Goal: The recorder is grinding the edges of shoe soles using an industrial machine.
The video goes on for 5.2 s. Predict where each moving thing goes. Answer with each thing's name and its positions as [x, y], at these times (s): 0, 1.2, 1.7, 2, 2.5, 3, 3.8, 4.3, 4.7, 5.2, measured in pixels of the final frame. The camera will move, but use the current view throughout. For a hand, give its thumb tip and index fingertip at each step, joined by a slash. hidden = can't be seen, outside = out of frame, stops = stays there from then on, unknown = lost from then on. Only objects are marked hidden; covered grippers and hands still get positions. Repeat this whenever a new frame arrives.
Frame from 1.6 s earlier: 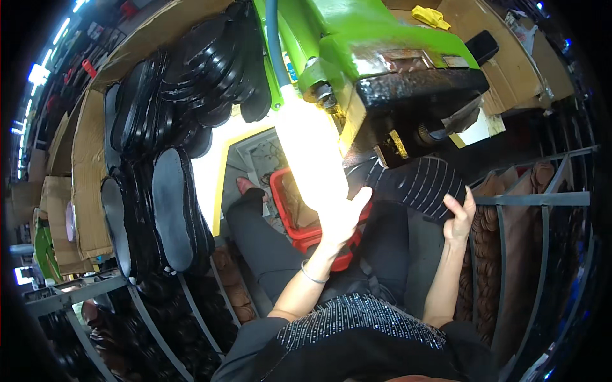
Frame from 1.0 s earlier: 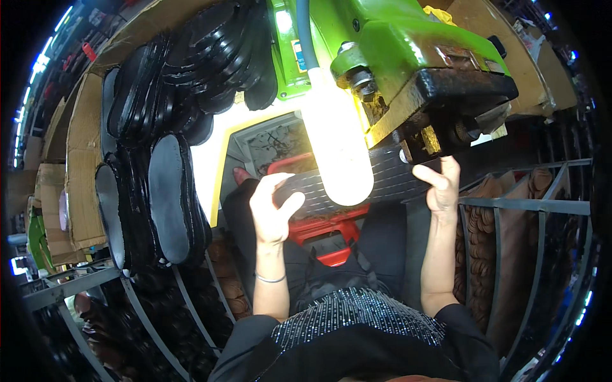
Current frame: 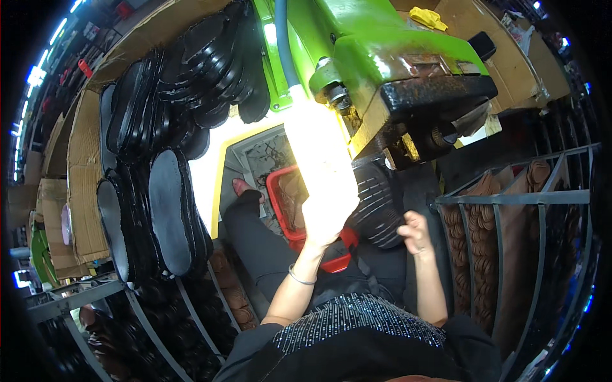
black shoe sole: [375, 202] [333, 207] [383, 178] [326, 201] [344, 209] [431, 56] hidden hidden hidden hidden
black shoe sole: [172, 210] [172, 210] [172, 210] [172, 210] [172, 210] [172, 210] [160, 219] [356, 213] [375, 207] [377, 210]
left hand: [352, 200]/[342, 187] [299, 225]/[291, 217] [327, 182]/[318, 174] [277, 193]/[272, 188] [330, 240]/[324, 237] [204, 253]/[172, 235] [174, 264]/[166, 263] [345, 205]/[320, 188] [370, 191]/[353, 175] [364, 182]/[355, 177]
right hand: [401, 229]/[401, 221] [375, 170]/[382, 155] [428, 131]/[427, 126] [388, 160]/[388, 151] [343, 188]/[352, 170] [447, 108]/[455, 101] [358, 219]/[358, 211] [371, 246]/[370, 229] [366, 260]/[366, 234] [368, 263]/[367, 239]

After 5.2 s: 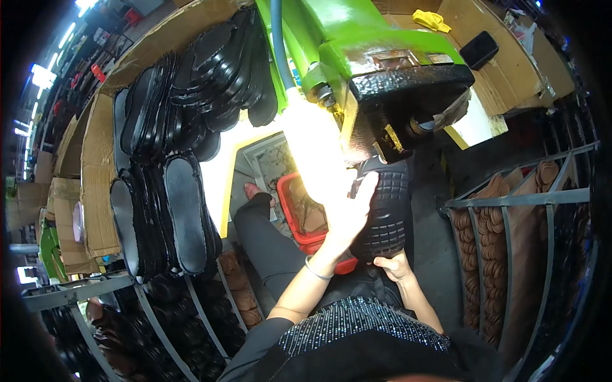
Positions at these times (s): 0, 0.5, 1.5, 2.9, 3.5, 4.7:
black shoe sole: [382, 210] [411, 198] [349, 182] [340, 183] [340, 202] [360, 187]
left hand: [368, 182]/[359, 177] [375, 192]/[366, 189] [298, 189]/[288, 175] [308, 189]/[296, 169] [305, 224]/[301, 214] [294, 206]/[282, 194]
right hand: [374, 264]/[374, 240] [452, 224]/[462, 199] [419, 155]/[420, 141] [421, 146]/[425, 122] [364, 179]/[375, 161] [409, 170]/[412, 156]

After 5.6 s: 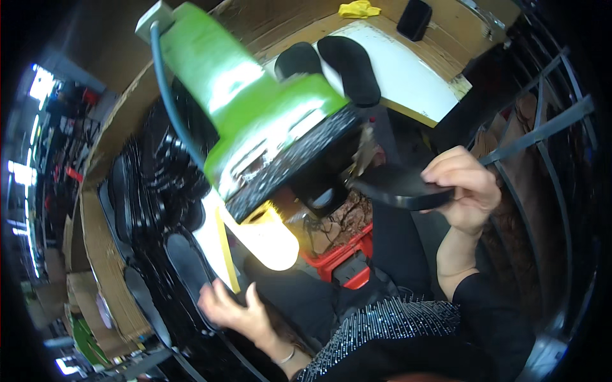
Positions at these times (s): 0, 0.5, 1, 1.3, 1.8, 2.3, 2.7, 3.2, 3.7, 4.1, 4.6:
black shoe sole: [402, 187] [300, 70] stops
black shoe sole: [189, 269] [189, 269] [189, 269] [187, 283] [218, 353] [362, 223] [378, 215] [336, 214] [333, 222] [360, 215] [353, 198]
left hand: [257, 288]/[221, 282] [222, 320]/[203, 312] [236, 305]/[212, 305] [223, 304]/[212, 305] [246, 335]/[206, 351] [347, 212]/[338, 210] [337, 215]/[321, 208] [288, 243]/[275, 235] [332, 243]/[322, 227] [340, 223]/[324, 213] [304, 230]/[289, 219]
right hand: [409, 204]/[427, 180] [338, 153]/[337, 141] [343, 236]/[342, 232] [344, 236]/[342, 231] [346, 261]/[333, 223] [372, 266]/[369, 252] [417, 230]/[412, 206] [391, 178]/[389, 155] [333, 212]/[333, 177] [387, 228]/[381, 215] [384, 152]/[387, 132]

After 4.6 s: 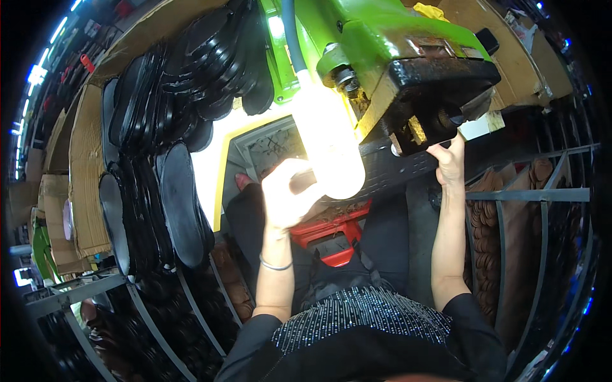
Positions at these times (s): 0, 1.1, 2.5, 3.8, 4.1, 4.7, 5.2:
black shoe sole: [382, 169] [477, 141] hidden hidden hidden hidden hidden
black shoe sole: [182, 203] [182, 203] [377, 202] [327, 194] [357, 179] [385, 170] [314, 194]
left hand: [322, 182]/[311, 165] [234, 237]/[201, 211] [365, 171]/[358, 162] [284, 209]/[282, 202] [355, 181]/[350, 167] [344, 187]/[328, 168] [273, 218]/[262, 212]
right hand: [423, 139]/[430, 124] [477, 159]/[497, 148] [378, 252]/[375, 233] [362, 171]/[369, 147] [366, 175]/[378, 154] [431, 164]/[432, 155] [355, 180]/[366, 158]

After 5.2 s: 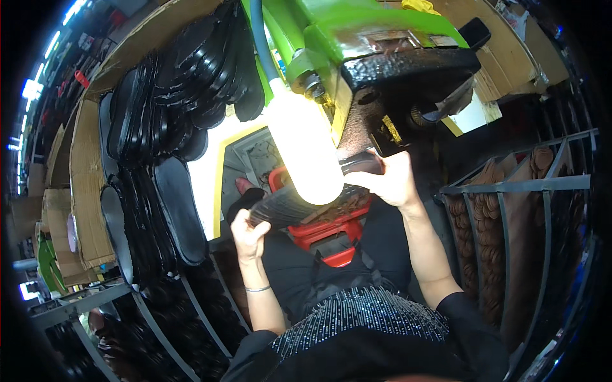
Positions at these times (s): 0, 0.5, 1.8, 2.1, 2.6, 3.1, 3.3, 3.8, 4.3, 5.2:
black shoe sole: [311, 196] [346, 195] hidden hidden hidden hidden hidden hidden hidden hidden
black shoe sole: [180, 210] [180, 210] [358, 205] [376, 201] [399, 180] [397, 162] [383, 167] [332, 193] [353, 197] [381, 190]
left hand: [272, 221]/[260, 216] [343, 226]/[335, 209] [355, 195]/[326, 170] [371, 170]/[358, 164] [363, 174]/[352, 165] [362, 178]/[344, 165] [329, 185]/[315, 173] [301, 228]/[297, 214] [356, 178]/[346, 169] [347, 192]/[337, 188]
right hand: [349, 181]/[359, 158] [342, 187]/[367, 161] [360, 250]/[360, 230] [369, 248]/[369, 216] [439, 197]/[446, 178] [454, 148]/[459, 131] [437, 144]/[442, 123] [353, 175]/[364, 153] [357, 195]/[361, 173] [420, 209]/[423, 194]

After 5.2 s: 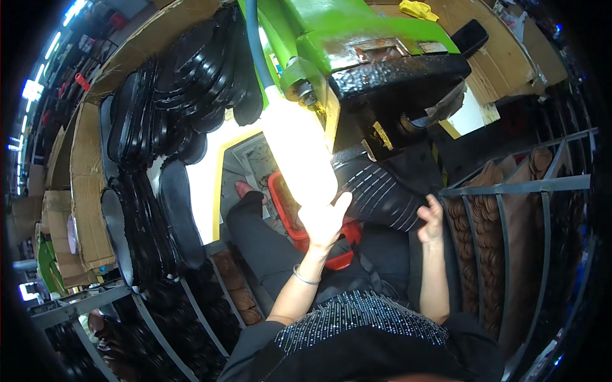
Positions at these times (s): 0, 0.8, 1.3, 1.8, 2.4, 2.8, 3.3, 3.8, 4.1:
black shoe sole: [378, 194] [311, 203] [350, 187] [378, 198] [322, 200] [362, 192] [368, 196] [356, 183] [350, 193]
left hand: [344, 196]/[335, 192] [256, 206]/[246, 194] [351, 187]/[341, 179] [346, 187]/[336, 173] [334, 205]/[322, 192] [359, 194]/[350, 186] [359, 177]/[351, 175] [358, 184]/[344, 173] [351, 185]/[359, 173]
right hand: [418, 212]/[420, 197] [361, 171]/[370, 143] [350, 179]/[371, 154] [415, 213]/[423, 208] [384, 192]/[384, 184] [389, 203]/[384, 198] [338, 240]/[336, 220] [375, 180]/[374, 168] [373, 179]/[376, 173]

